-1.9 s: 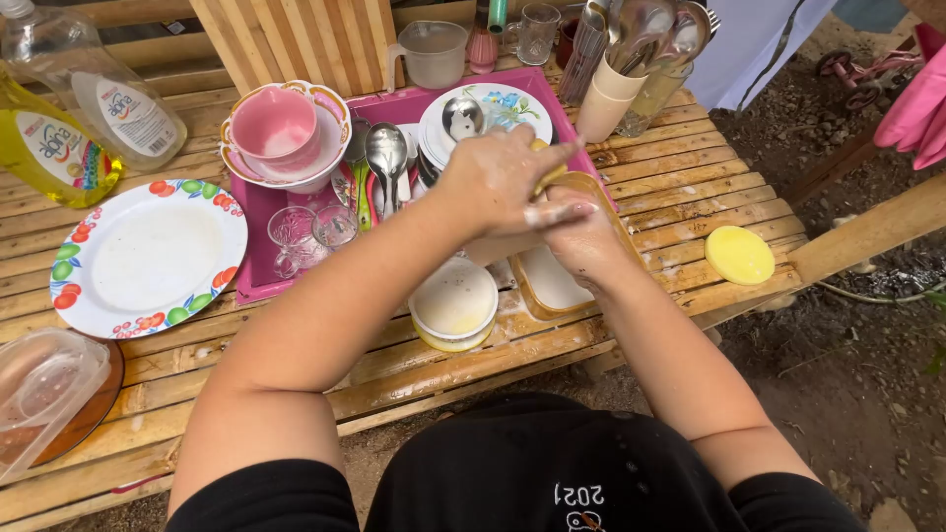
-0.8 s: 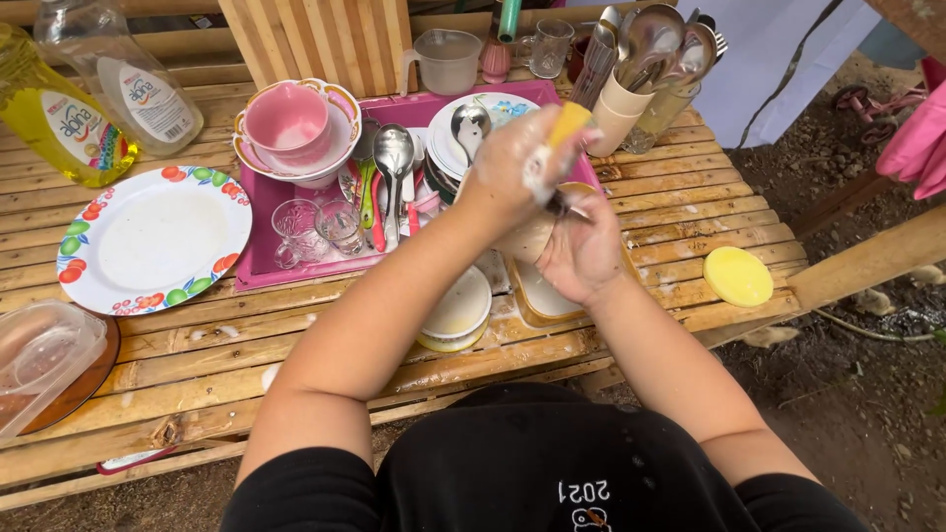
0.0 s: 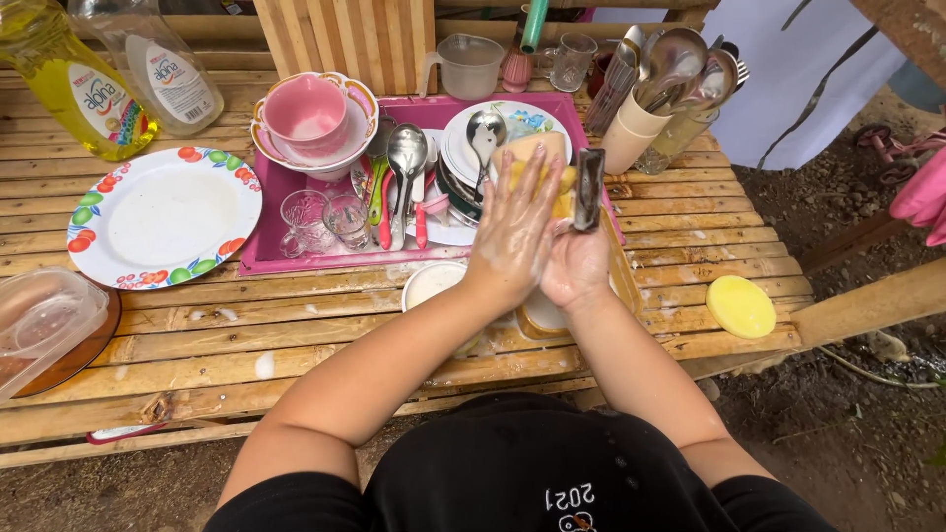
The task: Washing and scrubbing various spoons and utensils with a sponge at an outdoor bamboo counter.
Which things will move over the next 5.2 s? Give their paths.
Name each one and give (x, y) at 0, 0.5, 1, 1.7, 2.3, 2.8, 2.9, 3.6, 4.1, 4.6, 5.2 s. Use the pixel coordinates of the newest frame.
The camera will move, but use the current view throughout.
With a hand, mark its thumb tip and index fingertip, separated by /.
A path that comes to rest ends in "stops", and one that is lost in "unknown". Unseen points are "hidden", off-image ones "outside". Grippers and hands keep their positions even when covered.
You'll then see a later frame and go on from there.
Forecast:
beige mug with dark handle: (544, 170) (552, 186) (526, 266) (555, 239) (599, 199) (551, 263) (560, 251) (518, 238) (505, 256) (480, 158) (412, 89)
yellow and green sponge: (541, 185) (497, 167) (563, 231) (553, 183) (554, 166) (558, 218) (555, 188) (492, 182) (475, 210) (341, 220) (302, 241)
left hand: (551, 209)/(553, 150) (511, 185)/(514, 155) (555, 222)/(589, 211) (522, 217)/(555, 200) (587, 190)/(626, 161) (568, 217)/(589, 190) (554, 196)/(589, 194) (493, 178)/(534, 163) (473, 203)/(493, 198) (331, 218)/(337, 198) (313, 240)/(290, 224)
right hand: (581, 189)/(551, 170) (601, 193)/(562, 173) (548, 268)/(536, 243) (596, 270)/(577, 236) (605, 216)/(591, 174) (581, 289)/(570, 274) (602, 268)/(578, 246) (560, 234)/(528, 213) (521, 251)/(509, 226) (486, 193)/(486, 181) (422, 110)/(414, 117)

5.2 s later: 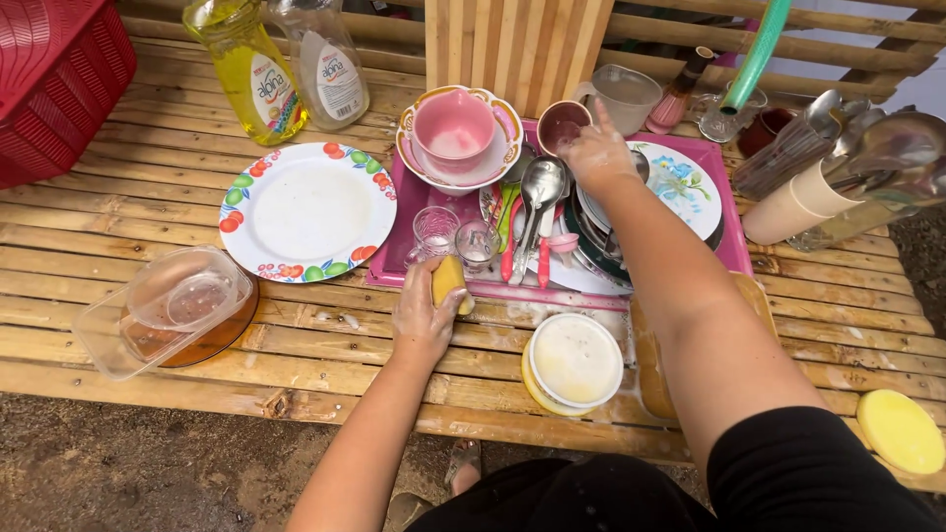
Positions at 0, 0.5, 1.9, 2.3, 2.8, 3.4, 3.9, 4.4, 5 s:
beige mug with dark handle: (566, 130) (598, 144) stops
yellow and green sponge: (449, 282) (446, 277) (652, 294) (722, 385) (728, 407) (711, 401) (697, 386) (645, 324) (687, 341)
large steel serving spoon: hidden hidden (910, 284) (781, 340) (787, 363) (766, 351) (725, 367) (664, 322) (732, 283)
large steel serving spoon: hidden hidden outside (904, 377) (944, 421) (918, 406) (893, 397) (797, 307) (882, 365)
left hand: (463, 285)/(439, 261) (449, 280)/(434, 262) (688, 275)/(663, 268) (762, 351)/(765, 351) (769, 371)/(767, 367) (745, 369)/(750, 359) (735, 356)/(716, 347) (680, 301)/(656, 294) (722, 309)/(703, 309)
right hand: (578, 156)/(565, 160) (679, 167)/(672, 138) outside (845, 274)/(826, 261) (857, 280)/(837, 260) (881, 283)/(850, 263) (822, 275)/(804, 264) (749, 341)/(732, 329) (792, 271)/(750, 275)

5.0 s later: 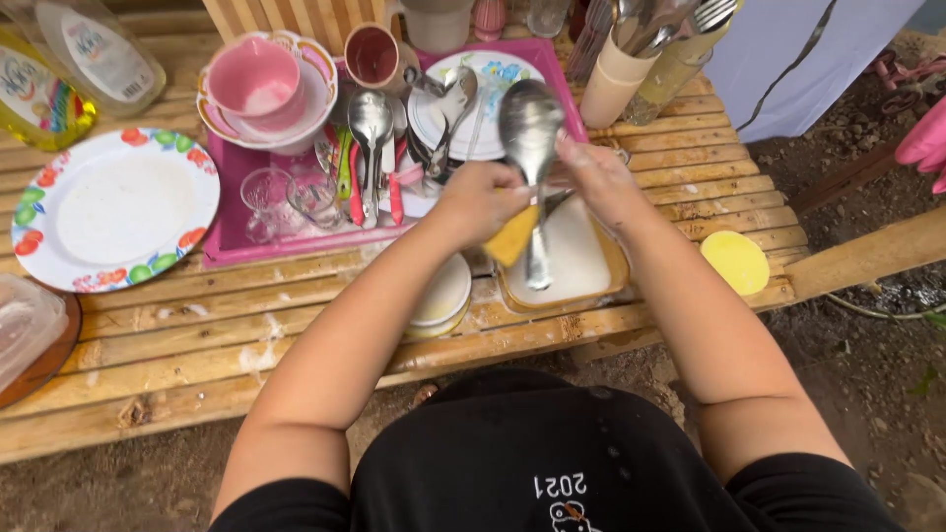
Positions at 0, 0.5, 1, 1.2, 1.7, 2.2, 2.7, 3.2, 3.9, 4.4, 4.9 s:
yellow and green sponge: (511, 236) (571, 250) (563, 241) (592, 190) (519, 149) (505, 141) (532, 150) (542, 174) (522, 174) (507, 173) (454, 160)
large steel serving spoon: (534, 170) (652, 183) (651, 202) (591, 241) (545, 218) (540, 216) (545, 223) (543, 215) (528, 213) (529, 219) (513, 187)
large steel serving spoon: (556, 201) (594, 176) stops
left hand: (530, 197)/(520, 203) (552, 296)/(561, 263) (570, 261)/(577, 227) (563, 231)/(582, 185) (500, 173)/(507, 148) (500, 173)/(504, 148) (523, 183)/(532, 159) (524, 200)/(531, 175) (526, 165)/(509, 131) (522, 197)/(529, 182) (439, 115)/(473, 143)
right hand: (564, 142)/(536, 156) (644, 185)/(633, 152) (647, 201)/(624, 195) (584, 217)/(572, 223) (549, 216)/(526, 204) (565, 175)/(509, 195) (599, 154)/(506, 190) (611, 156)/(527, 217) (519, 227)/(531, 207) (518, 234)/(530, 205) (515, 215)/(518, 204)

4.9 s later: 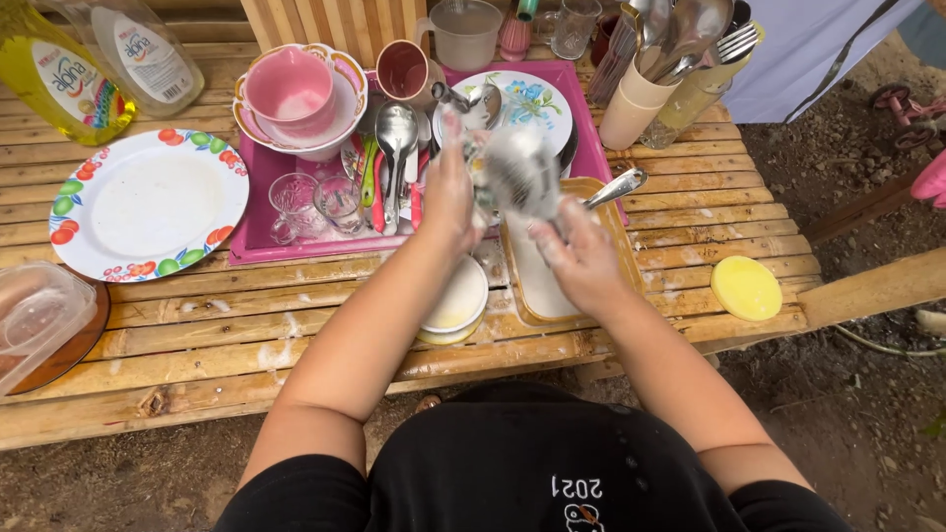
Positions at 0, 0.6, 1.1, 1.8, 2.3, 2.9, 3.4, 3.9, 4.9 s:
yellow and green sponge: (476, 170) (508, 202) (504, 250) (463, 134) (529, 150) (576, 287) (597, 280) (579, 184) (565, 160)
large steel serving spoon: (534, 199) (507, 184) (549, 207) (495, 113) (485, 131) stops
large steel serving spoon: (597, 199) (597, 199) (597, 199) (597, 199) (608, 213) (684, 229) (707, 247) (633, 235) (620, 229)
left hand: (465, 126)/(495, 155) (519, 186)/(533, 169) (531, 223)/(539, 256) (491, 132)/(483, 134) (533, 172)/(528, 138) (559, 294)/(567, 276) (586, 274)/(596, 256) (574, 214)/(581, 188) (566, 197)/(564, 172)
right hand: (534, 227)/(537, 216) (568, 204)/(567, 174) (604, 155)/(595, 152) (570, 242)/(573, 204) (589, 258)/(622, 244) (644, 254)/(634, 231) (663, 261)/(649, 224) (602, 260)/(577, 239) (592, 271)/(564, 248)

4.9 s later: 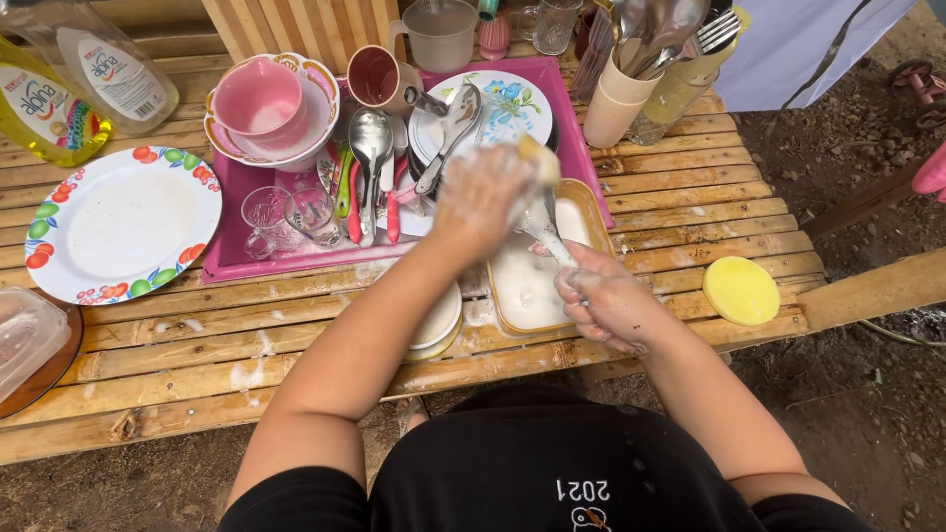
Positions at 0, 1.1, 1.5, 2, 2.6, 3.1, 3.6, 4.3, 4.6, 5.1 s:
yellow and green sponge: (535, 160) (507, 162) (506, 172) (497, 175) (520, 192) (516, 209) (444, 138) (468, 150) (550, 227) (587, 191)
large steel serving spoon: (550, 236) (533, 228) (538, 216) (531, 183) (558, 181) (555, 195) (459, 127) (440, 128) stops
large steel serving spoon: hidden hidden hidden hidden hidden hidden (668, 26) (668, 26) outside (578, 146)
left hand: (538, 197)/(535, 172) (521, 192)/(527, 173) (528, 196)/(532, 161) (519, 141)/(540, 175) (531, 142)/(549, 194) (531, 168)/(541, 226) (448, 162)/(446, 125) (476, 170)/(461, 149) (538, 239)/(552, 217) (584, 157)/(590, 137)
right hand: (563, 272)/(536, 249) (546, 253)/(568, 258) (548, 245)/(571, 249) (590, 189)/(569, 172) (555, 182)/(557, 162) (585, 156)/(581, 151) (637, 166)/(617, 149) (703, 18)/outside outside (601, 136)/(599, 124)

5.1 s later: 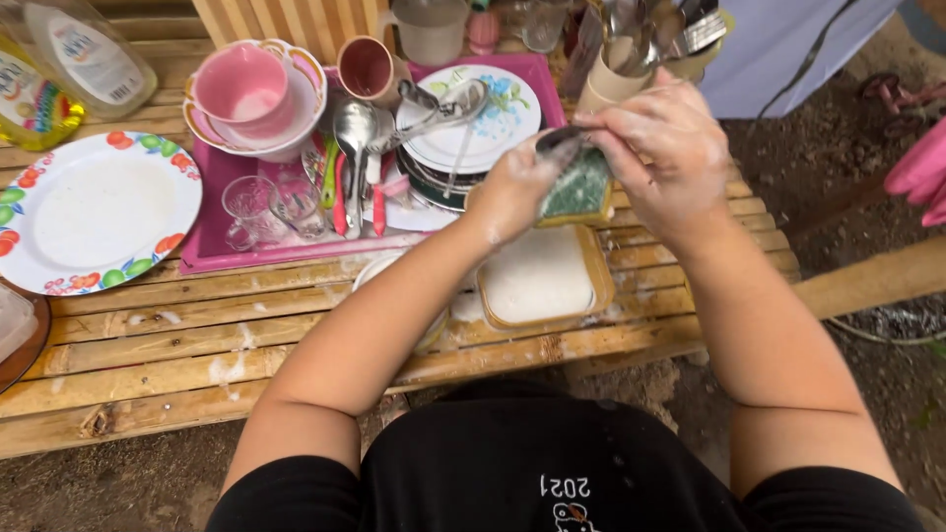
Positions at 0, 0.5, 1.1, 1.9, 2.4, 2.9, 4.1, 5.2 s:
yellow and green sponge: (576, 188) (539, 245) (555, 260) (524, 211) (501, 181) (485, 175) (490, 171) (541, 205)
large steel serving spoon: (569, 142) (633, 213) (604, 242) (522, 248) (515, 235) (515, 237) (519, 240) (559, 202)
left hand: (575, 153)/(581, 133) (540, 271)/(554, 221) (544, 288)/(545, 258) (514, 238)/(516, 210) (489, 203)/(496, 186) (476, 195)/(483, 178) (481, 173)/(495, 148) (574, 214)/(570, 230)
right hand: (593, 131)/(592, 119) (632, 241)/(617, 231) (609, 266)/(587, 239) (531, 273)/(517, 245) (523, 267)/(517, 235) (522, 266)/(515, 234) (526, 275)/(534, 276) (610, 169)/(573, 137)

